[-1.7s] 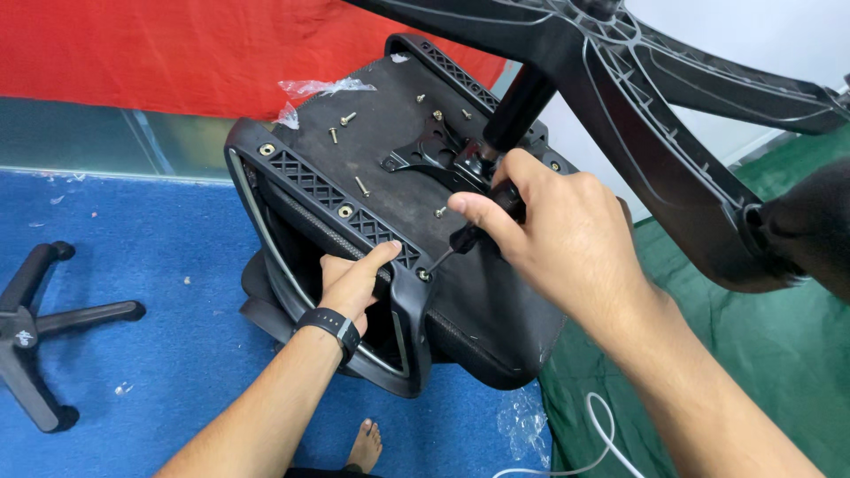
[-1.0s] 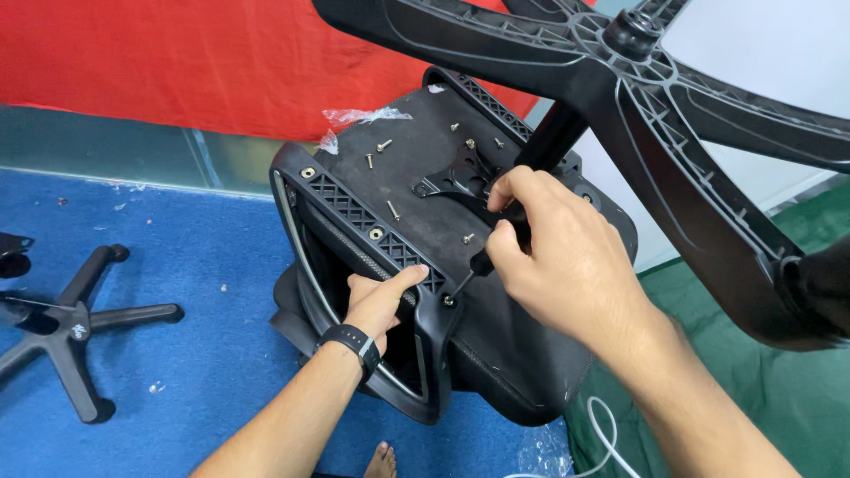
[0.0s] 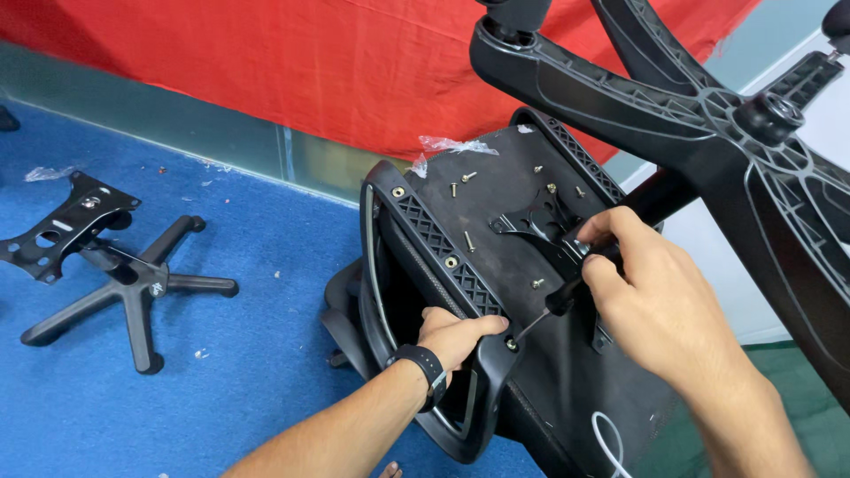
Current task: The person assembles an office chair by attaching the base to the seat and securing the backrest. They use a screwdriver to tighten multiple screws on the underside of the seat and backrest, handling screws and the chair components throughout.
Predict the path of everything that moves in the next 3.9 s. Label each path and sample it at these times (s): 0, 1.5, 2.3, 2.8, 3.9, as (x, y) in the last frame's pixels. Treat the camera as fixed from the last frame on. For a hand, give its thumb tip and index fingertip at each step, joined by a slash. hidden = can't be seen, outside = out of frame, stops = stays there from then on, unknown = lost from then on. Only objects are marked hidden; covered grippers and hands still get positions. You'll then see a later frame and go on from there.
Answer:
black-handled screwdriver: (566, 295) (566, 311) (593, 339) (586, 332) (572, 317)
metal screw: (511, 344) (500, 343) (526, 353) (526, 353) (506, 338)
right hand: (588, 255)/(587, 234) (602, 256)/(611, 237) (610, 306)/(629, 303) (612, 314)/(630, 307) (617, 274)/(625, 273)

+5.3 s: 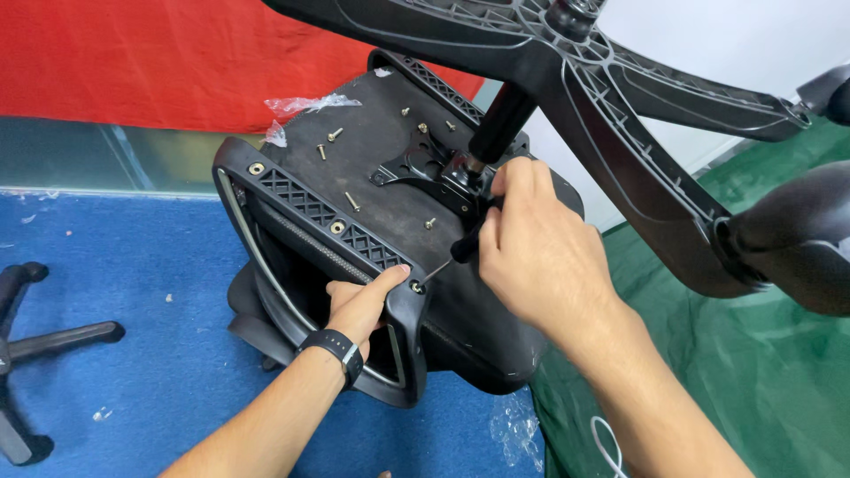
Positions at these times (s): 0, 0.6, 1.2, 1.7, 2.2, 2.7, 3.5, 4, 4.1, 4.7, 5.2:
black-handled screwdriver: (467, 246) (456, 248) (453, 248) (448, 247) (456, 244) (462, 247) (452, 248) (455, 246) (453, 248) (462, 251) (448, 247)
right hand: (481, 205)/(502, 180) (463, 211)/(485, 203) (456, 210)/(481, 219) (454, 207)/(470, 210) (468, 201)/(492, 207) (477, 206)/(506, 210) (468, 212)/(494, 181) (477, 192)/(491, 188) (466, 199)/(482, 200) (481, 203)/(503, 213) (465, 206)/(480, 205)

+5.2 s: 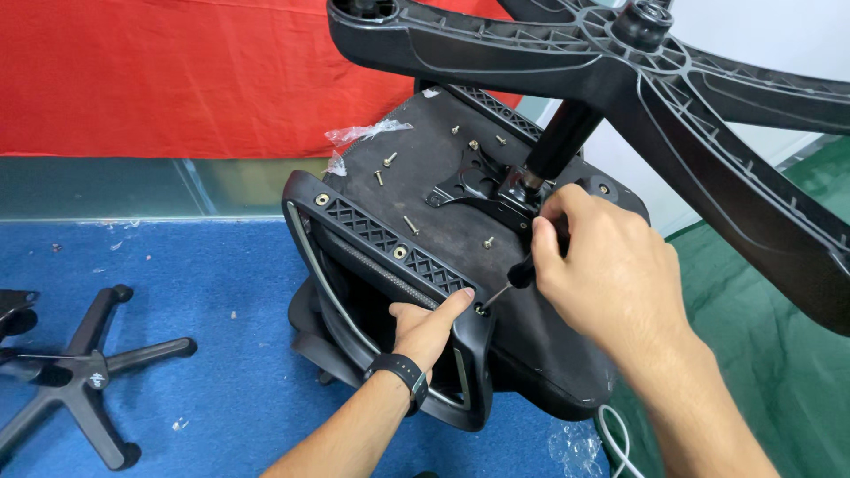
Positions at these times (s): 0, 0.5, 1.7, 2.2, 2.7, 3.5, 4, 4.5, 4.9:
right hand: (543, 230)/(556, 227) (536, 226)/(559, 227) (534, 220)/(550, 199) (520, 215)/(542, 211) (527, 217)/(549, 214) (519, 215)/(534, 200) (510, 217)/(519, 198) (558, 216)/(560, 205) (560, 206)/(574, 200)

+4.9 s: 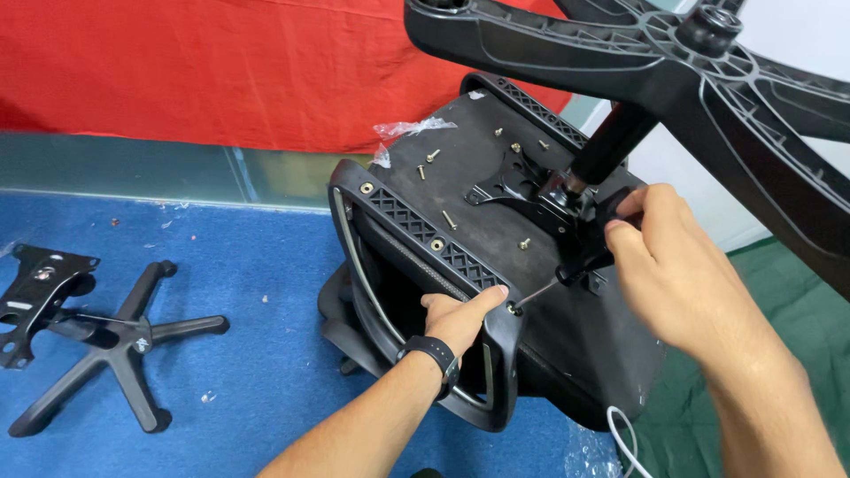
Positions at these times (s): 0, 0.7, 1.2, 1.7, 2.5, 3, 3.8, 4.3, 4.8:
left hand: (502, 288)/(435, 299) (504, 290)/(439, 300) (505, 288)/(434, 298) (506, 287)/(451, 297) stops
right hand: (609, 209)/(623, 205) (597, 240)/(606, 234) (599, 243)/(610, 225) (588, 236)/(604, 219) (578, 225)/(596, 214) (590, 221)/(600, 205) (582, 216)/(599, 217) (574, 213)/(596, 217) (586, 213)/(608, 214)

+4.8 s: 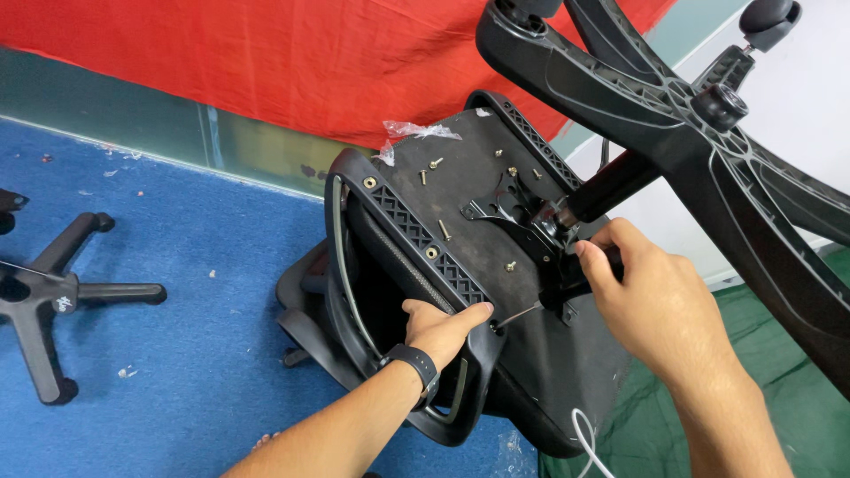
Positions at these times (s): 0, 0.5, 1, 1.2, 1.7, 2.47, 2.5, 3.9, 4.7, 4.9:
right hand: (583, 248)/(598, 252) (582, 250)/(598, 256) (581, 246)/(597, 249) (580, 245)/(594, 249) (582, 239)/(585, 224) (590, 242)/(597, 245) (591, 240)/(594, 239) (574, 260)/(601, 273) (572, 255)/(601, 272) (576, 255)/(591, 267)

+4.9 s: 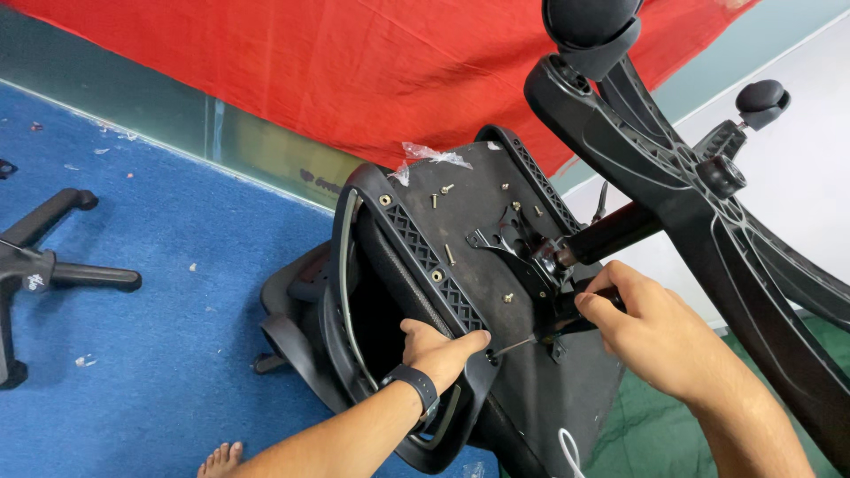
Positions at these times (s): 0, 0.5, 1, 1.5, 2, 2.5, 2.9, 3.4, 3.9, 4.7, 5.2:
right hand: (578, 296)/(590, 309) (583, 296)/(594, 305) (571, 284)/(589, 296) (576, 292)/(597, 305) (573, 303)/(584, 301) (571, 296)/(589, 296) (572, 293)/(591, 294) (572, 293)/(591, 294) (572, 290)/(592, 293) (582, 293)/(599, 263) (552, 296)/(598, 311)

